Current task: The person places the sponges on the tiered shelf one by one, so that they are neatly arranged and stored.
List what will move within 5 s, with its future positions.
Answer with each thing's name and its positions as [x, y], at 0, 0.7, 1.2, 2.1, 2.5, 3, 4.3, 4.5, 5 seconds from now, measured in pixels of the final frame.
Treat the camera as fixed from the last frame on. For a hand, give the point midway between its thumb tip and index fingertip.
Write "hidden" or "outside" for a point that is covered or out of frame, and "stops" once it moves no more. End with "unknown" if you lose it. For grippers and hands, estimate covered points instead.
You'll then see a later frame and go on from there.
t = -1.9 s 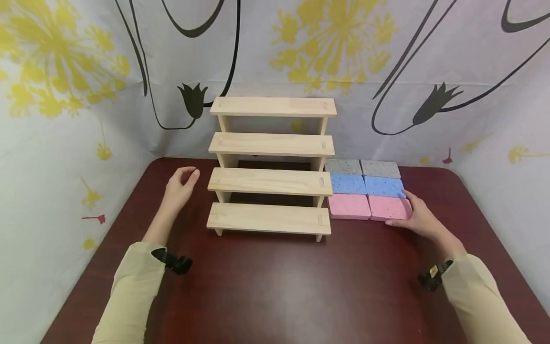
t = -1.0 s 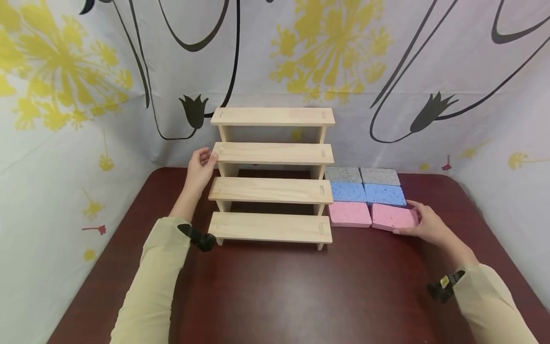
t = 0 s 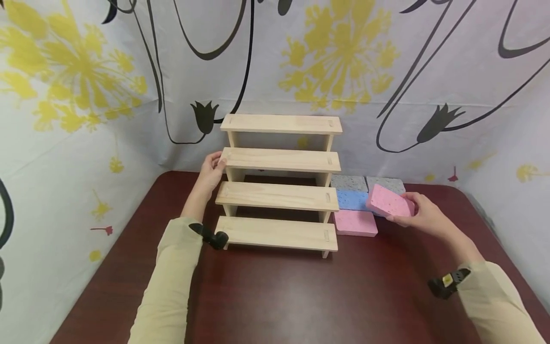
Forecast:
pink sponge: [391, 203] [379, 185] [372, 171] [340, 147] [329, 142] [318, 137] [287, 126] [282, 124] [265, 117]
right hand: [402, 208] [392, 192] [384, 178] [354, 152] [344, 146] [332, 139] [300, 128] [295, 125] [279, 117]

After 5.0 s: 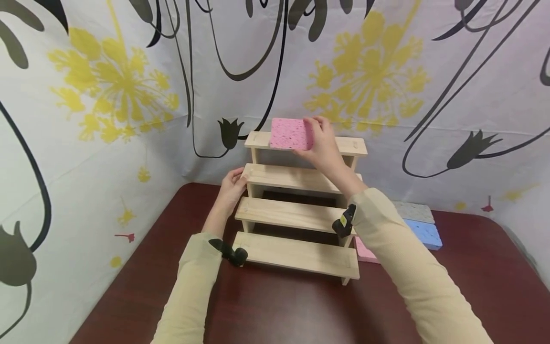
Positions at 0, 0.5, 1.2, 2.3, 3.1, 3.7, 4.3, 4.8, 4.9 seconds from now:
pink sponge: [290, 135] [278, 131] [276, 134] [275, 136] [278, 136] stops
right hand: [304, 135] [292, 132] [289, 135] [288, 140] [291, 137] [311, 141] [343, 150] [368, 161] [372, 164]

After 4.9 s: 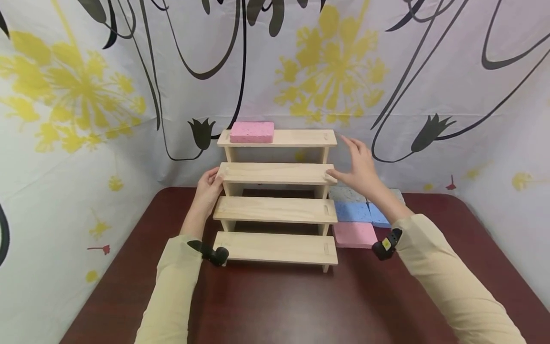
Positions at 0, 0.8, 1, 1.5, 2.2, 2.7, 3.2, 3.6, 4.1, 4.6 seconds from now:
pink sponge: [354, 235] [354, 235] [354, 235] [356, 233] [358, 236] [364, 226] [366, 197] [363, 177] [356, 161] [341, 149]
right hand: [340, 154] [361, 197] [361, 213] [361, 235] [365, 236] [371, 226] [375, 199] [372, 180] [368, 166] [354, 153]

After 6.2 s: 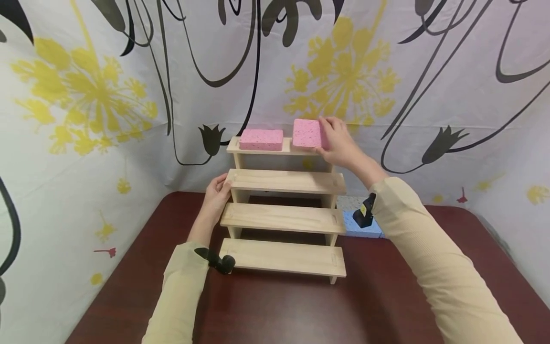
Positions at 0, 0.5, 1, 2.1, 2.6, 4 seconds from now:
right hand: [322, 133] [318, 137] [316, 139] [347, 149] [369, 172] [406, 234]

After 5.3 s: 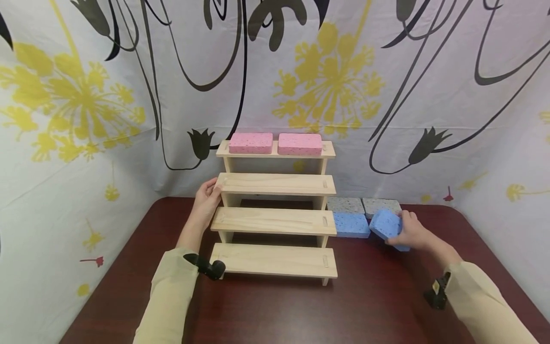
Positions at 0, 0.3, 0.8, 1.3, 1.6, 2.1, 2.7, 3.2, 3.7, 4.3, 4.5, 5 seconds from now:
blue sponge: [389, 228] [387, 220] [381, 199] [373, 185] [364, 181] [338, 178] [308, 176] [289, 172] [264, 171] [248, 178] stops
right hand: [396, 229] [393, 221] [391, 203] [383, 187] [373, 183] [348, 178] [318, 176] [299, 171] [269, 173] [251, 179] [256, 179] [290, 181]

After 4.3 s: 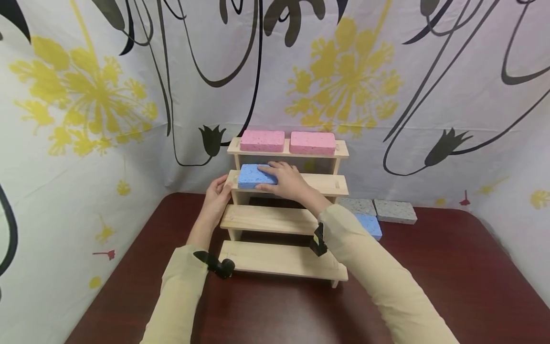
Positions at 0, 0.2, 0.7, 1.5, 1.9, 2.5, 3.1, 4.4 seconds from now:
blue sponge: [369, 226] [369, 226] [369, 226] [369, 226] [369, 226] [369, 228] [368, 232] [387, 195]
right hand: [262, 177] [267, 177] [302, 180] [361, 196] [371, 220] [370, 227] [371, 233] [391, 198]

